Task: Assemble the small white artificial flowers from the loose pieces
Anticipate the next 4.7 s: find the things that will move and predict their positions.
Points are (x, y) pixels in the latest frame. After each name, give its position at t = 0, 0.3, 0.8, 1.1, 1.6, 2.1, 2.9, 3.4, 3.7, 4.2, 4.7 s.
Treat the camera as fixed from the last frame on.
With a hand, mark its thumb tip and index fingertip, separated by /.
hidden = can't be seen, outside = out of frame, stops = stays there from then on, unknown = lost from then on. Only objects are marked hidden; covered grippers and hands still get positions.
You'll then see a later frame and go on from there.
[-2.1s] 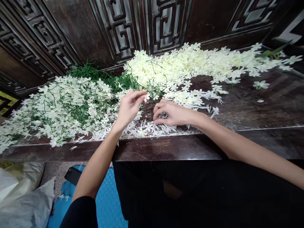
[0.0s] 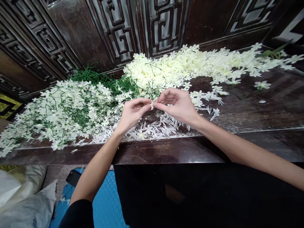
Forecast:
small white flower: (152, 105) (151, 104) (152, 104) (153, 106) (153, 106) (156, 102) (156, 103) (155, 104) (155, 104) (155, 105) (156, 100)
green plastic stem: hidden hidden hidden hidden hidden (141, 98) (151, 104) (152, 105) (152, 104) (152, 105) (152, 101)
left hand: (152, 107)/(154, 103) (152, 107)/(153, 103) (153, 107)/(154, 102) (154, 109)/(155, 105) (154, 108)/(152, 105) (146, 100)/(142, 93) (151, 103)/(151, 110) (153, 105)/(154, 110) (152, 105)/(156, 109) (150, 106)/(156, 106) (150, 104)/(155, 102)
right hand: (154, 106)/(158, 102) (155, 105)/(160, 103) (156, 105)/(161, 105) (156, 107)/(160, 108) (150, 112)/(148, 106) (154, 104)/(155, 104) (154, 106)/(154, 105) (154, 106)/(152, 108) (155, 106)/(152, 108) (155, 108)/(152, 109) (151, 104)/(155, 105)

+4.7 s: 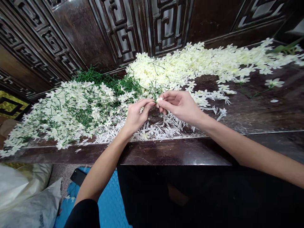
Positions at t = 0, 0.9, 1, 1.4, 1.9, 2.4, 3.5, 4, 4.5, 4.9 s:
left hand: (153, 104)/(159, 102) (109, 86)/(95, 76) (111, 86)/(98, 75) (143, 98)/(142, 89) (157, 108)/(157, 98) (150, 103)/(145, 96) (158, 121)/(158, 108) (158, 129)/(154, 123) (151, 104)/(150, 104) (155, 106)/(154, 102)
right hand: (155, 104)/(158, 105) (158, 115)/(156, 113) (158, 117)/(155, 115) (161, 103)/(157, 102) (157, 103)/(157, 100) (161, 98)/(163, 93) (153, 110)/(153, 106) (157, 106)/(159, 102) (161, 100)/(162, 96) (156, 106)/(159, 101)

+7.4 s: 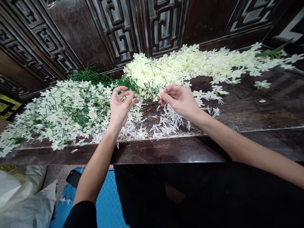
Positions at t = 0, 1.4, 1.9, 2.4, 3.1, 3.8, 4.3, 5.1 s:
small white flower: (161, 94) (155, 101) (154, 103) (154, 104) (154, 105) hidden hidden hidden
green plastic stem: (135, 94) (151, 104) (151, 105) (152, 106) (152, 107) hidden hidden hidden
left hand: (135, 93)/(126, 90) (152, 106)/(153, 105) (151, 106)/(154, 109) (151, 107)/(154, 110) (148, 107)/(153, 110) (147, 101)/(145, 97) (128, 91)/(123, 88) (152, 106)/(153, 100)
right hand: (157, 96)/(160, 97) (154, 104)/(155, 105) (154, 106)/(153, 108) (155, 107)/(154, 109) (154, 109)/(155, 111) (158, 96)/(160, 97) (166, 104)/(164, 107) (154, 104)/(158, 95)

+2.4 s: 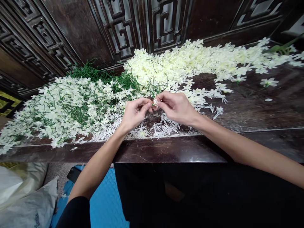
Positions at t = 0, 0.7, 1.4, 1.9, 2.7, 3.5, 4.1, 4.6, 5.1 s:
small white flower: hidden hidden hidden hidden hidden (139, 93) (148, 98) (153, 101) (153, 102)
left hand: (152, 105)/(155, 108) (149, 105)/(154, 108) (148, 98)/(146, 95) (128, 88)/(123, 85) (153, 104)/(154, 98) (140, 93)/(140, 90) (147, 100)/(147, 97) (152, 104)/(152, 100) (153, 105)/(153, 100)
right hand: (156, 105)/(155, 107) (155, 107)/(156, 109) (159, 93)/(161, 95) (167, 102)/(165, 106) (155, 102)/(160, 92) (162, 108)/(153, 106) (157, 101)/(157, 92) (156, 105)/(157, 98) (155, 104)/(158, 97)

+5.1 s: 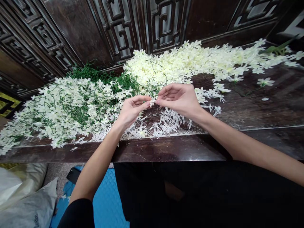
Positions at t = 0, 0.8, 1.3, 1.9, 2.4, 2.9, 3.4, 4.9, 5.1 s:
small white flower: (152, 102) (153, 100) (153, 101) (153, 104) (153, 102) (153, 103) (154, 102) (155, 99) (157, 96)
left hand: (153, 105)/(152, 100) (154, 105)/(153, 100) (154, 106)/(153, 101) (155, 107)/(154, 103) (154, 104)/(154, 100) (155, 106)/(155, 101) (156, 105)/(155, 101) (154, 103)/(151, 101) (149, 99)/(146, 94)
right hand: (155, 104)/(157, 97) (153, 105)/(157, 100) (155, 104)/(155, 102) (155, 104)/(157, 103) (156, 104)/(160, 101) (155, 105)/(160, 102) (155, 104)/(160, 101) (152, 105)/(154, 104) (154, 100)/(156, 101)

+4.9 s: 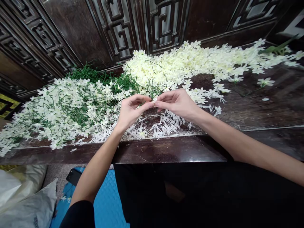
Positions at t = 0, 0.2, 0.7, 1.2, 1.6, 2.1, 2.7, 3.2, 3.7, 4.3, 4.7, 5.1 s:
green plastic stem: hidden hidden (148, 99) (153, 102) (151, 102) (151, 104) (152, 105) (152, 106) (152, 100) stops
left hand: (154, 104)/(151, 102) (149, 99)/(146, 95) (146, 99)/(149, 97) (152, 104)/(154, 101) (151, 103)/(153, 104) (153, 105)/(156, 107) (153, 106)/(156, 106) (151, 106)/(157, 107) (151, 103)/(155, 101) (149, 102)/(153, 100) (148, 103)/(153, 101) (149, 103)/(154, 104)
right hand: (152, 105)/(153, 105) (154, 101)/(156, 101) (155, 100)/(157, 101) (155, 103)/(155, 103) (154, 105)/(153, 104) (155, 105)/(153, 108) (155, 107)/(152, 109) (154, 108)/(154, 109) (155, 103)/(156, 102) (153, 106)/(151, 97) (158, 104)/(153, 100) (158, 104)/(152, 104)

